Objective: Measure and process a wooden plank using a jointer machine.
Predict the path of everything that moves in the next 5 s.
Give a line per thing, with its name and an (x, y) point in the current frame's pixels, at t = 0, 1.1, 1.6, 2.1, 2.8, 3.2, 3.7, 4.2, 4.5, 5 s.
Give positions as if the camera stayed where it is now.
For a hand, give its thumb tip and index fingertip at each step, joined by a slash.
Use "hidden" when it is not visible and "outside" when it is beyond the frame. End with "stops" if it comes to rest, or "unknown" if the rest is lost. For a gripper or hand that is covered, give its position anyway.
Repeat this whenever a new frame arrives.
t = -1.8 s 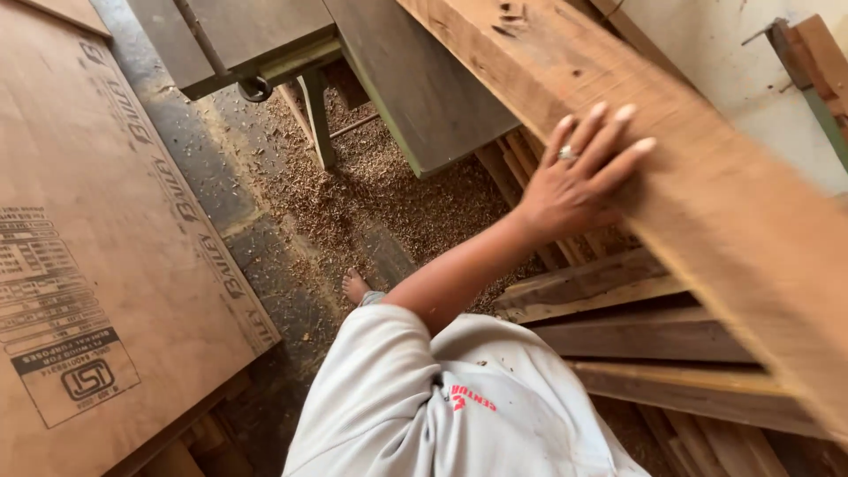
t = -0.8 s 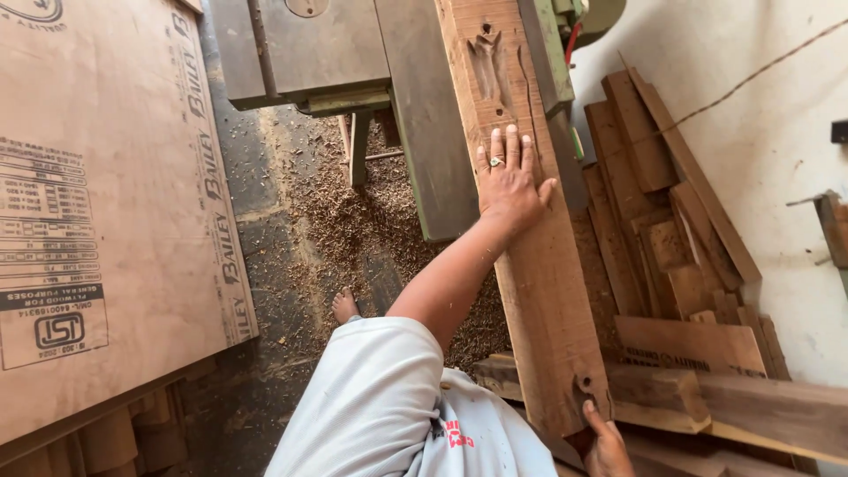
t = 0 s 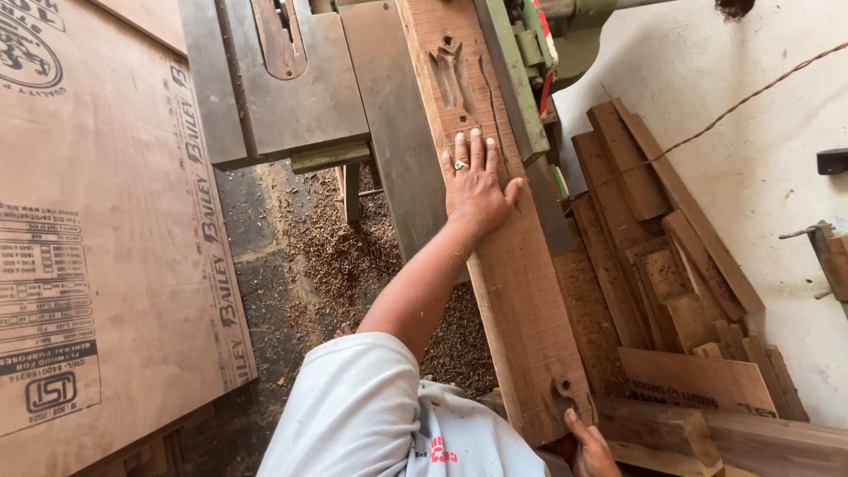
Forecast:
long wooden plank: (482, 172) (461, 117) (452, 87) (437, 48) (420, 7) outside outside outside outside outside
left hand: (521, 178)/(488, 137) (481, 81)/(453, 45) (471, 43)/(444, 9) (455, 12)/outside outside outside (234, 61)/(190, 39) (240, 71)/(204, 66) (239, 70)/(204, 64) (248, 81)/(209, 80)
right hand: (573, 405)/(556, 405) (538, 320)/(536, 331) (476, 234)/(504, 204) (436, 181)/(461, 130) (414, 105)/(433, 64) (394, 45)/outside outside outside outside outside

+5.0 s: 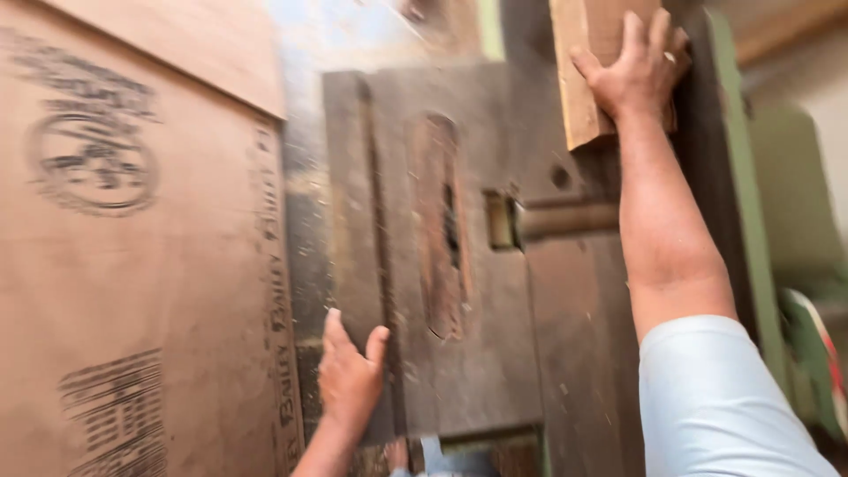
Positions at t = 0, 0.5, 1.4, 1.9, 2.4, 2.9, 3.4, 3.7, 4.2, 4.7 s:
long wooden plank: (607, 46) (472, 84) (434, 416) (426, 352) (434, 299) (432, 356) (465, 404) (453, 417) outside outside
left hand: (379, 328)/(323, 308) (382, 311)/(337, 288) outside outside outside outside/(377, 455) outside outside outside outside
right hand: (577, 53)/(629, 2) (408, 205)/(461, 151) outside (475, 453)/(478, 430) (602, 264)/(654, 241) outside outside outside outside outside

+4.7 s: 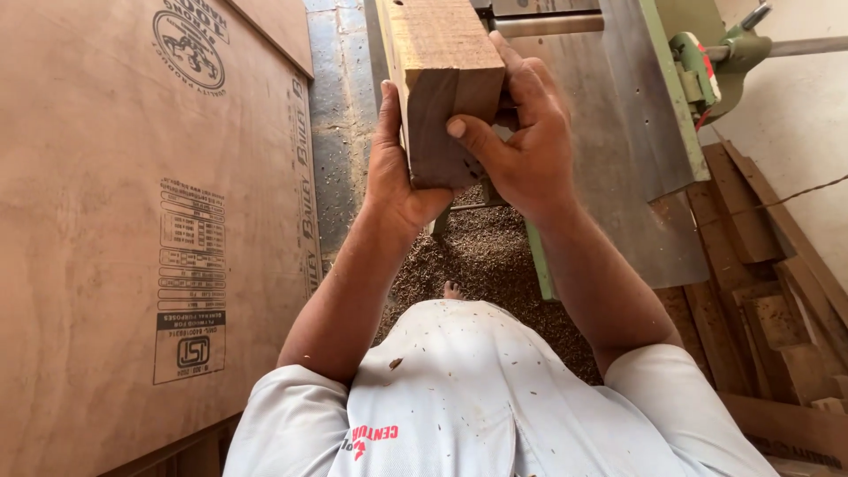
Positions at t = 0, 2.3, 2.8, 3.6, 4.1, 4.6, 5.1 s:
long wooden plank: (440, 53) (632, 243) (622, 223) (597, 145) (584, 88) (571, 50) (569, 15)
left hand: (381, 93)/(449, 89) (651, 230)/(616, 190) (665, 202)/(642, 162) (616, 84)/(594, 51) (600, 38)/(580, 12) (598, 11)/outside outside
right hand: (448, 124)/(496, 36) outside/(691, 472) (715, 440)/(696, 446) (661, 303)/(658, 335) (574, 156)/(592, 119) (560, 72)/(583, 35) (557, 48)/(579, 10)

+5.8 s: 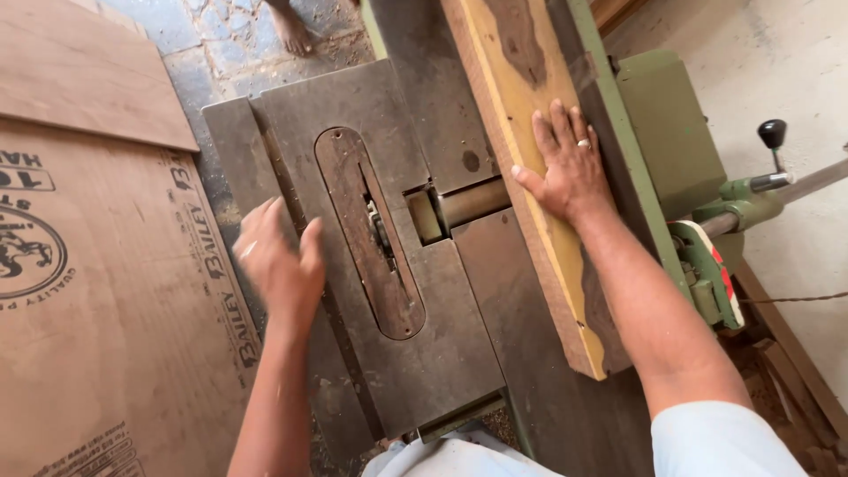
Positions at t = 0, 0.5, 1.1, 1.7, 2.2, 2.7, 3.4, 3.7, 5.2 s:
long wooden plank: (546, 159) (536, 139) (494, 76) outside (353, 153) (371, 353) (434, 465) (427, 470) (438, 454)
left hand: (318, 223)/(277, 198) (313, 271)/(248, 260) (315, 279)/(252, 268) (321, 280)/(258, 270) (274, 252)/(235, 237) (373, 440)/(400, 427) outside outside outside/(422, 467)
right hand: (517, 172)/(540, 109) (489, 87)/(512, 25) (447, 17)/outside outside (306, 162)/(339, 99) outside/(377, 412) (458, 424)/(448, 392) (473, 428)/(470, 404) outside

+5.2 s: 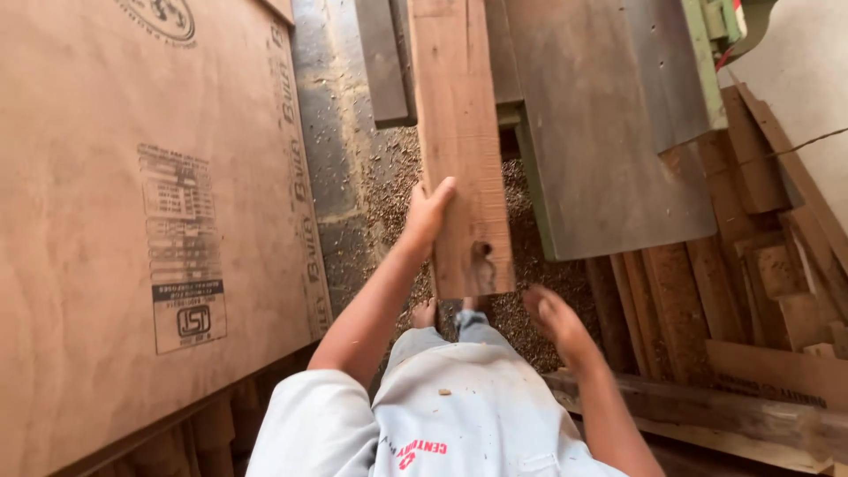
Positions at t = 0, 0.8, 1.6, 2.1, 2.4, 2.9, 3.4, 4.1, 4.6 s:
long wooden plank: (457, 126) (523, 268) outside outside (705, 298) (658, 236) (645, 210) (623, 148) (619, 117)
left hand: (454, 183)/(439, 182) (472, 256)/(495, 230) outside (796, 393)/(839, 356) (700, 359)/(696, 280) (706, 232)/(679, 183) (690, 189)/(662, 142) (653, 102)/(626, 59) (641, 54)/(614, 13)
right hand: (537, 306)/(538, 293) outside unknown

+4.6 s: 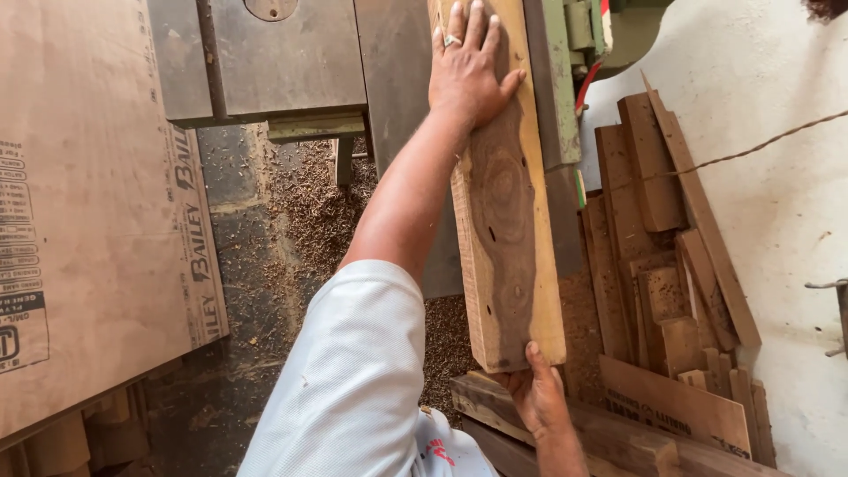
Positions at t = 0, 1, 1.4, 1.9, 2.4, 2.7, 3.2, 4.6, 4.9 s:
long wooden plank: (496, 146) (480, 45) (475, 44) (464, 36) (438, 25) outside outside outside outside
left hand: (519, 70)/(491, 12) (508, 10)/outside outside outside (184, 34)/(145, 29) (200, 35)/(157, 33) (200, 22)/(161, 17) (222, 27)/(176, 25) (223, 31)/(183, 35)
right hand: (533, 344)/(518, 335) (465, 190)/(502, 131) (462, 175)/(498, 115) (449, 127)/(479, 60) (423, 74)/(452, 10) (424, 43)/outside outside outside outside

